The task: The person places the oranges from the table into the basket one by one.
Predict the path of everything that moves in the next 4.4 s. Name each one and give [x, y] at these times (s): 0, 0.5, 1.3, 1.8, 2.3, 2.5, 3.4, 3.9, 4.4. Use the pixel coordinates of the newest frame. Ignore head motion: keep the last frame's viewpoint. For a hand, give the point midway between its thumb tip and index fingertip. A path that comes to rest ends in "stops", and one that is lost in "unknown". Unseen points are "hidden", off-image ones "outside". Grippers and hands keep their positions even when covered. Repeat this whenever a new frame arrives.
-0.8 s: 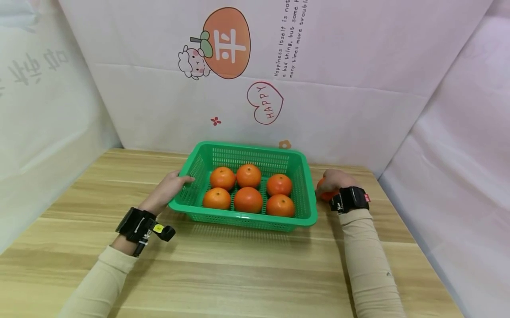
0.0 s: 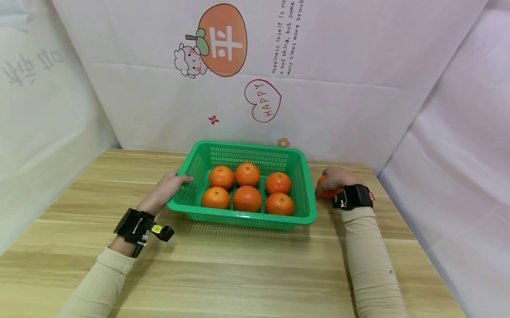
orange: [326, 187] [326, 184] [330, 170] [328, 162] [326, 151] [323, 150] [306, 153] [298, 157] [290, 161]
right hand: [324, 183] [324, 182] [325, 172] [324, 164] [321, 154] [319, 153] [301, 155] [293, 158] [284, 164]

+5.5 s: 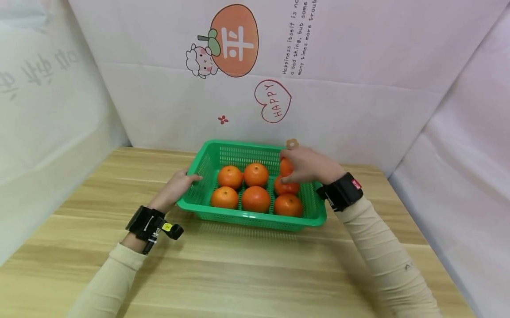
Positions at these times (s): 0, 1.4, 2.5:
orange: [288, 168] [268, 181] hidden
right hand: [285, 173] [267, 187] unknown

